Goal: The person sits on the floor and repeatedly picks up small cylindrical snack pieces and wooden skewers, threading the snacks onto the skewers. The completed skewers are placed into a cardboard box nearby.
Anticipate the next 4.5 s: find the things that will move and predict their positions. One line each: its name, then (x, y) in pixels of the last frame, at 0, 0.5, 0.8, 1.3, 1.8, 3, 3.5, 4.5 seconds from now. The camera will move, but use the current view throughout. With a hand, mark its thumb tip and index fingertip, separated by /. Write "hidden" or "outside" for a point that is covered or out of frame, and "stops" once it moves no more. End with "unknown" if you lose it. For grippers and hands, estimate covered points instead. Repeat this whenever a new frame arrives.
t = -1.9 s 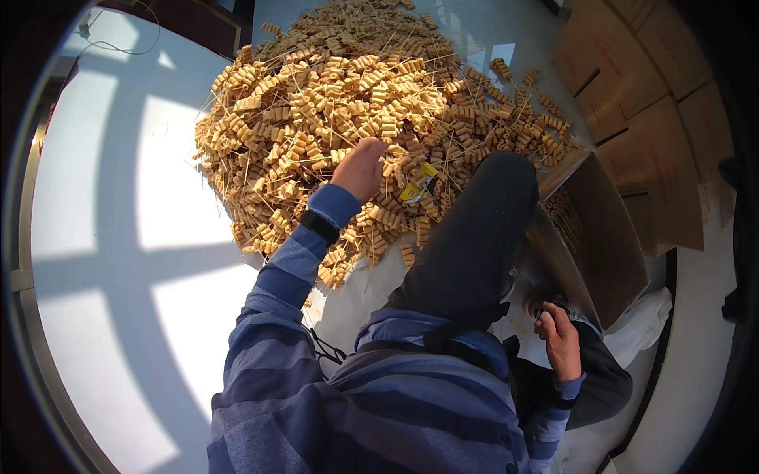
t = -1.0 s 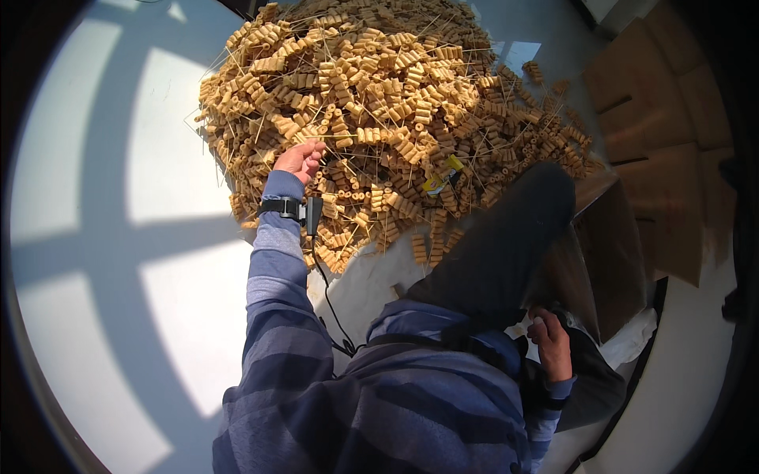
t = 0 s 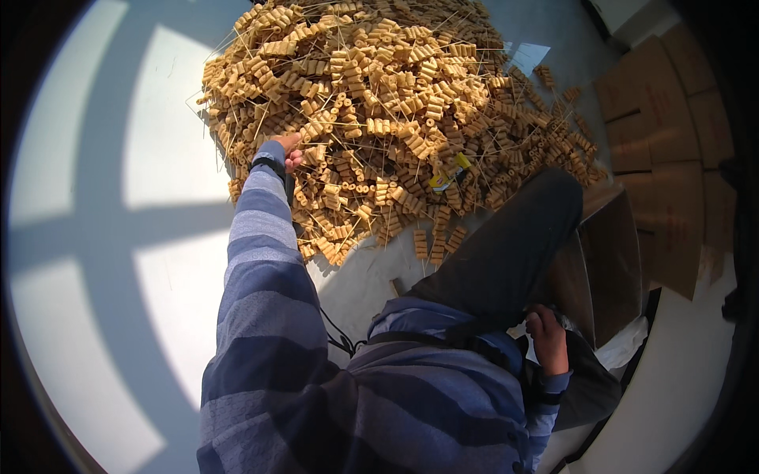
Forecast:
bunch of snack skewers: (317, 126) (318, 128) (314, 132) (317, 130) (317, 129) (332, 78) (523, 182) (545, 215)
left hand: (299, 132)/(298, 143) (300, 145)/(298, 153) (290, 151)/(287, 139) (301, 167)/(296, 143) (301, 169)/(294, 161) (322, 137)/(326, 117) (458, 262)/(493, 256) (522, 153)/(535, 164)
right hand: (535, 315)/(533, 309) (536, 315)/(535, 308) (533, 313)/(533, 307) (530, 314)/(532, 306) (531, 314)/(533, 306) (502, 280)/(467, 271) (498, 231)/(462, 219) (537, 275)/(493, 284)

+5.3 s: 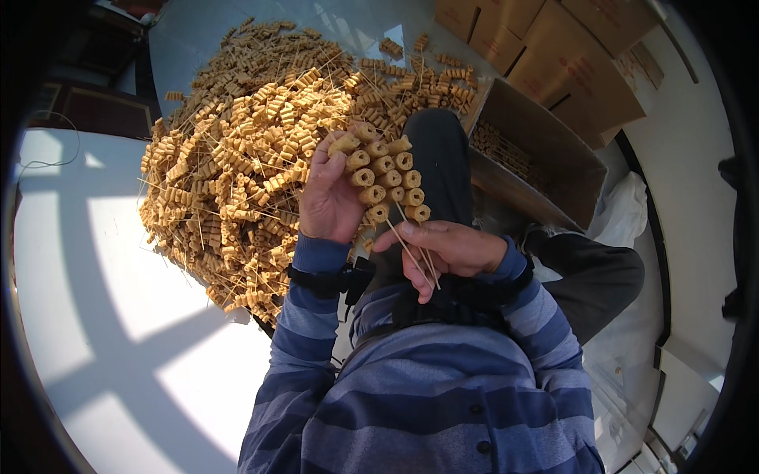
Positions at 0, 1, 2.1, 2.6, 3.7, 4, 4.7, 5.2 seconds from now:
bunch of snack skewers: (382, 178) (425, 160) (381, 185) (394, 167) (450, 161) (450, 154) (477, 181) (484, 185)
bunch of snack skewers: hidden hidden (236, 228) (215, 213) (212, 173) (253, 146) (390, 153) (411, 151)
left hand: (336, 155)/(344, 130) (225, 212)/(211, 207) (257, 245)/(246, 244) (234, 227)/(256, 242) (248, 155)/(265, 149) (292, 166)/(328, 156) (427, 194)/(442, 182) (359, 127)/(412, 122)
right hand: (405, 221)/(379, 251) (437, 194)/(430, 221) (395, 218)/(392, 240) (395, 209)/(386, 222) (440, 203)/(415, 211) (439, 197)/(414, 201) (452, 221)/(432, 232) (467, 227)/(449, 236)

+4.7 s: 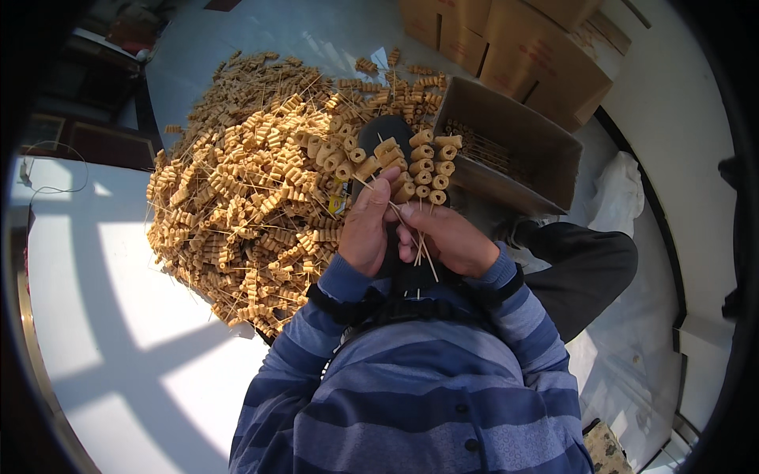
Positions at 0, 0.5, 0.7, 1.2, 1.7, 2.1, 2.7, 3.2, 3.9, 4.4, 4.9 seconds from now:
bunch of snack skewers: (427, 168) (434, 171) (440, 169) (464, 151) (463, 155) (439, 167) (431, 174) (471, 110) (457, 133) (431, 170) (428, 177)
bunch of snack skewers: (344, 154) (358, 149) (365, 145) (388, 170) (386, 174) (392, 168) (396, 178) (407, 171) (391, 159) (397, 172) (399, 176)
left hand: (378, 185)/(398, 176) (309, 135)/(358, 124) (319, 125)/(362, 117) (372, 152)/(385, 129) (370, 157)/(389, 138) (368, 152)/(399, 129) (377, 160)/(410, 150) (404, 169)/(404, 134) (361, 135)/(404, 128) (376, 148)/(431, 135) (385, 151)/(441, 141)
right hand: (406, 208)/(391, 221) (421, 211)/(409, 224) (426, 211)/(409, 223) (439, 193)/(422, 203) (448, 191)/(427, 200) (439, 202)/(420, 227) (427, 211)/(420, 234) (453, 143)/(433, 158) (458, 169)/(434, 203) (450, 197)/(442, 248) (438, 204)/(431, 258)

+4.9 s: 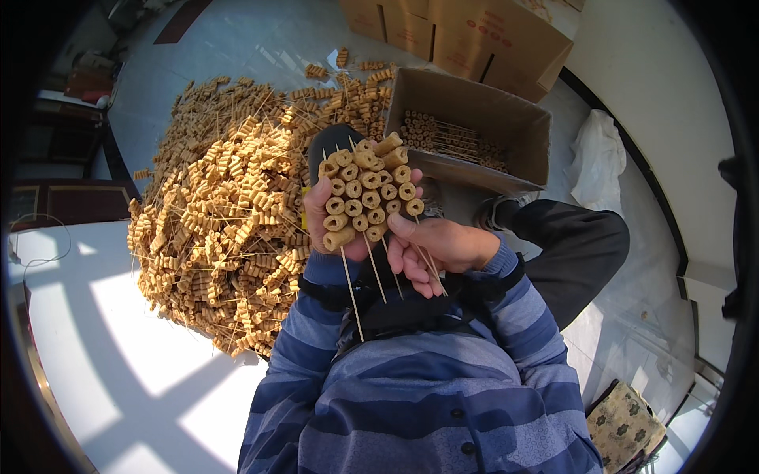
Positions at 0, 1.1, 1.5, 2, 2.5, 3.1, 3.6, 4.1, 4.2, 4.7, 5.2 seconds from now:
bunch of snack skewers: (377, 190) (377, 152) (415, 139) (477, 107) (502, 156) (500, 156) (497, 158) (497, 160) (496, 161) (495, 157) (493, 153)
left hand: (322, 176)/(386, 147) (337, 167)/(373, 145) (372, 176)/(399, 143) (472, 129)/(459, 99) (480, 167)/(496, 139) (485, 159)/(509, 141) (483, 160)/(507, 143) (492, 166)/(504, 146) (491, 166)/(503, 148) (476, 164)/(491, 154) (463, 166)/(463, 166)
right hand: (395, 215)/(399, 271) (365, 213)/(386, 147) (404, 195)/(417, 140) (480, 170)/(496, 143) (493, 192)/(500, 173) (492, 193)/(494, 180) (489, 195)/(492, 184) (487, 195)/(490, 183) stops

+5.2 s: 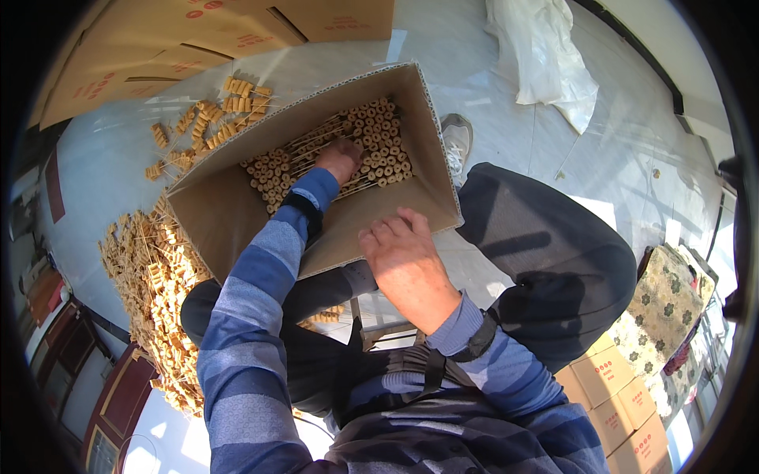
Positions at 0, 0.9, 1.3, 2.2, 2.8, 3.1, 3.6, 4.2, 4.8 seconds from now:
open cardboard box: (318, 174) (318, 172) (321, 168) (318, 173) (310, 171) (319, 143) (325, 133) stops
left hand: (354, 152)/(356, 148) (362, 170)/(358, 171) (370, 157)/(371, 169) (362, 144)/(358, 141) (359, 135)/(353, 119) (249, 267)/(231, 231) (235, 407)/(240, 397) (206, 345)/(212, 331) (225, 357)/(218, 349)
right hand: (378, 257)/(369, 233) (374, 254)/(369, 234) (374, 251)/(368, 232) (373, 252)/(372, 236) (383, 240)/(371, 227) (375, 232)/(352, 209) (335, 308)/(313, 294) (343, 331)/(328, 322) (332, 336)/(320, 326)

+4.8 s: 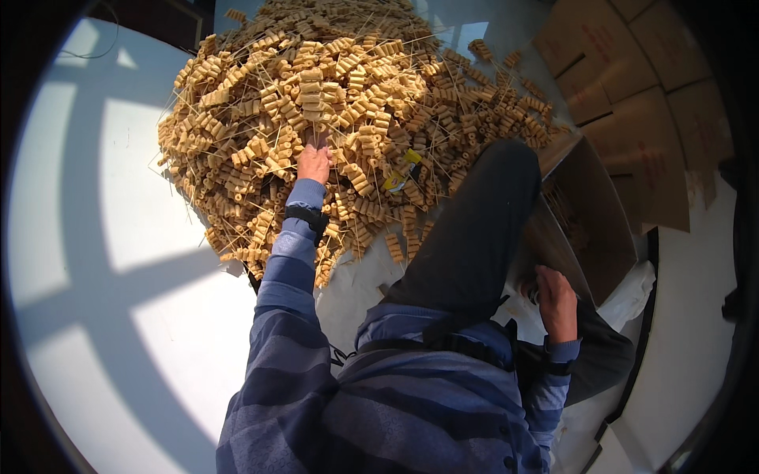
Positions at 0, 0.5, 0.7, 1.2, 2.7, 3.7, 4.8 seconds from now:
bunch of snack skewers: (313, 97) (363, 129) (362, 134) (332, 134) (537, 191) (584, 233) (598, 241)
snack skewer: hidden hidden hidden hidden (361, 140) (538, 217) (550, 227)
left hand: (323, 145)/(327, 133) (321, 144)/(332, 132) (321, 145)/(323, 143) (305, 167)/(296, 175) (333, 172)/(328, 158) (545, 221)/(553, 186) (545, 226)/(566, 211)
right hand: (544, 281)/(542, 270) (537, 286)/(535, 276) (535, 283)/(533, 276) (528, 271)/(525, 259) (527, 244)/(505, 256) (553, 287)/(528, 295) (562, 287)/(538, 287)

